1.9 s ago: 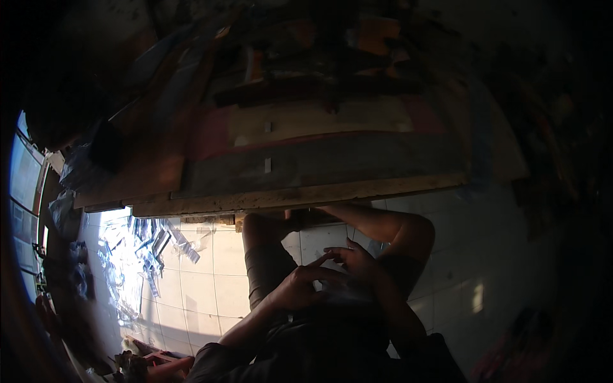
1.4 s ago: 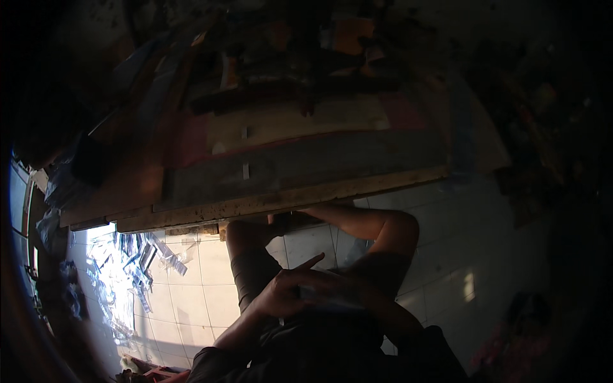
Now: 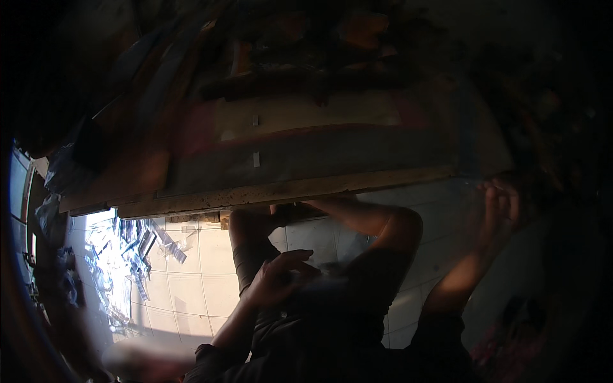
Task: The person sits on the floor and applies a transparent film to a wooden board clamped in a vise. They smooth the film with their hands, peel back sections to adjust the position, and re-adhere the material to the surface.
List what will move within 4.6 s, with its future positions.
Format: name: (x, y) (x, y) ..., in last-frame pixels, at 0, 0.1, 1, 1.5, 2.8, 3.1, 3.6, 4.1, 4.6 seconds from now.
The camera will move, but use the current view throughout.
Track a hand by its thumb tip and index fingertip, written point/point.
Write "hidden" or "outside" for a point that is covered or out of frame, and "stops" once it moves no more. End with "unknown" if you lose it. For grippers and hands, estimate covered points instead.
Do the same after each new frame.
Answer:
long transparent plastic film sleeve: (326, 285) (319, 281) (318, 283) (313, 273) (309, 265) stops
left hand: (303, 280)/(309, 258) (296, 284)/(300, 258) (298, 287)/(304, 258) (294, 275)/(294, 248) (294, 267)/(290, 239) (297, 266)/(290, 240) (298, 268)/(290, 242) (293, 268)/(291, 240) (291, 265)/(288, 241)
right hand: (491, 192)/(496, 177) (527, 249)/(531, 224) (293, 115)/(282, 100) (285, 143)/(288, 119) (282, 133)/(283, 110) (293, 158)/(291, 134) (290, 163)/(288, 135) unknown

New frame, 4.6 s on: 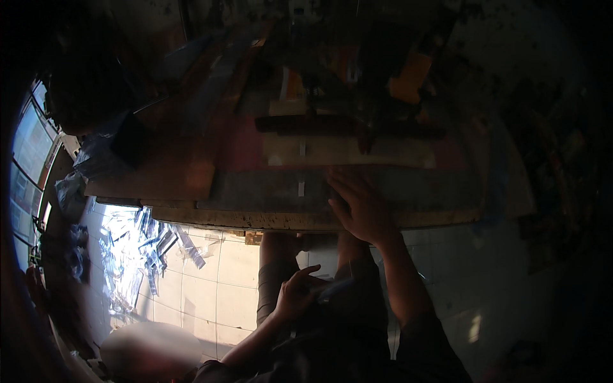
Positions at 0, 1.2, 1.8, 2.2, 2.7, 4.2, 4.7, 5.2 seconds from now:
long transparent plastic film sleeve: (332, 292) (320, 263) (317, 253) (315, 244) stops
left hand: (315, 289)/(316, 266) (301, 259)/(289, 225) (307, 245)/(300, 230) (307, 243)/(300, 226) (310, 244)/(303, 223) (317, 242)/(307, 222) (312, 244)/(303, 222) (312, 244)/(301, 221)
right hand: (333, 201)/(333, 177) (352, 237)/(365, 226) (351, 237)/(366, 228) (350, 237)/(367, 226) (361, 237)/(370, 224) (338, 174)/(337, 158) (334, 172)/(335, 154) (332, 170)/(334, 152)

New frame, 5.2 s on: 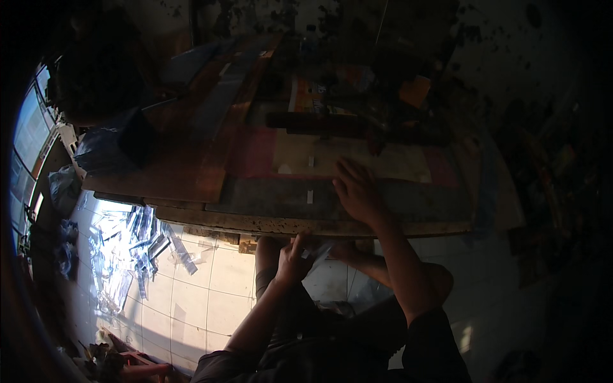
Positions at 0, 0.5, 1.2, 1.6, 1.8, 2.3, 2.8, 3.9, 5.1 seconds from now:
left hand: (313, 253)/(304, 229) (314, 253)/(306, 231) (310, 256)/(305, 233) (309, 254)/(302, 232) (309, 252)/(300, 232) (302, 251)/(294, 227) (301, 253)/(291, 227) (303, 254)/(292, 236) (304, 251)/(296, 229)
right hand: (336, 182)/(339, 165) (335, 182)/(338, 163) (332, 186)/(338, 164) (338, 196)/(338, 186) (456, 265)/(415, 299) (542, 277)/(500, 344) (552, 278)/(507, 345) (391, 236)/(419, 232) (396, 239)/(419, 230)

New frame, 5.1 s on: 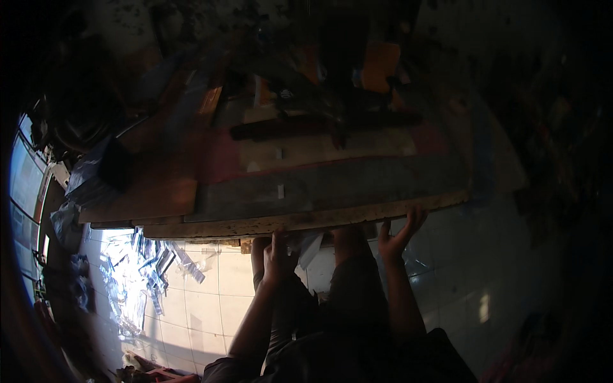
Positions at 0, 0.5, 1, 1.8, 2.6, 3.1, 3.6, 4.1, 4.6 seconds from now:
long transparent plastic film sleeve: (308, 248) (322, 257) (346, 321) (345, 307) (359, 288) (352, 292) (327, 252) (335, 240) (358, 261)
thin clear plastic offcut strip: hidden hidden hidden hidden (479, 87) (450, 39) (364, 318) hidden hidden
left hand: (293, 246)/(280, 225) (307, 261)/(289, 221) (324, 315)/(326, 276) (332, 301)/(325, 262) (348, 276)/(331, 226) (342, 278)/(323, 227) (298, 230)/(285, 179) (311, 224)/(314, 212) (333, 221)/(344, 207)
right hand: (387, 220)/(410, 208) (391, 237)/(404, 217) (387, 259)/(340, 259) (468, 181)/(470, 123) (513, 84)/(495, 75) (493, 50)/(488, 50) (381, 343)/(378, 339) (369, 236)/(380, 198) (377, 275)/(367, 262)

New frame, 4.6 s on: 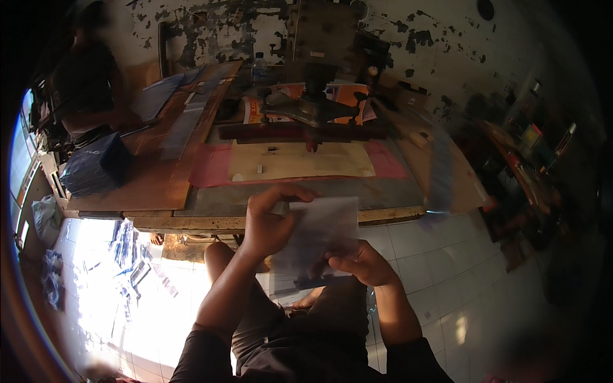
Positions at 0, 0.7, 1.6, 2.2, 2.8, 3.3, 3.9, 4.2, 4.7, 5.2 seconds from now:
long transparent plastic film sleeve: (318, 244) (425, 161) (437, 182) (467, 181) (451, 187) (440, 182) (436, 185) (436, 181) (437, 192) (443, 189)
left hand: (298, 211)/(306, 197) (389, 255)/(397, 244) (367, 256)/(371, 254) (399, 277)/(403, 277) (434, 232)/(431, 231) (436, 226)/(432, 224) (425, 240)/(422, 239) (418, 229)/(423, 211) (392, 235)/(404, 210) (394, 231)/(404, 214)
right hand: (334, 258)/(326, 249) (482, 68)/(462, 56) (538, 94)/(515, 79) (526, 99)/(509, 95) (456, 152)/(453, 154) (435, 171)/(441, 164) (435, 164)/(440, 158) (452, 159)/(450, 159) (453, 146)/(455, 148) (447, 137)/(448, 138)

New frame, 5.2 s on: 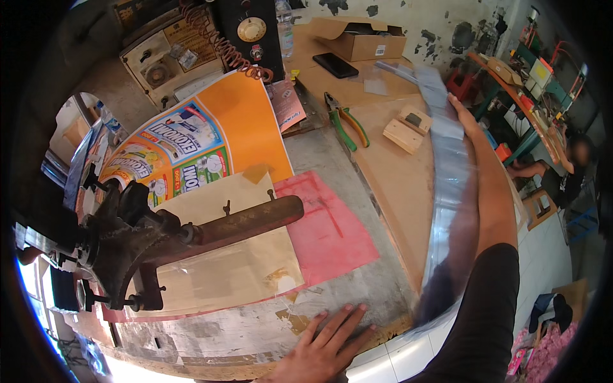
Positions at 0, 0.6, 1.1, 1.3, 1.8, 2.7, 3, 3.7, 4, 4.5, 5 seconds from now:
long transparent plastic film sleeve: (454, 182) (454, 173) (463, 203) (457, 216) (447, 229) (453, 240) stops
left hand: (350, 357)/(371, 328) (355, 354)/(375, 325) (360, 341)/(374, 317) (361, 338)/(371, 316) (295, 365)/(296, 355) (283, 351)/(280, 331) (235, 364)/(225, 348) outside/(236, 377) (177, 363)/(168, 355) (190, 351)/(166, 345) (190, 344)/(166, 351)
right hand: (451, 98)/(451, 97) (474, 125)/(468, 123) (494, 223)/(482, 207) (479, 233)/(472, 216) (483, 234)/(481, 212) (283, 320)/(269, 315) (249, 369)/(230, 358) (289, 375)/(280, 371) (321, 360)/(325, 350) (264, 358)/(273, 339) (265, 342)/(268, 335)

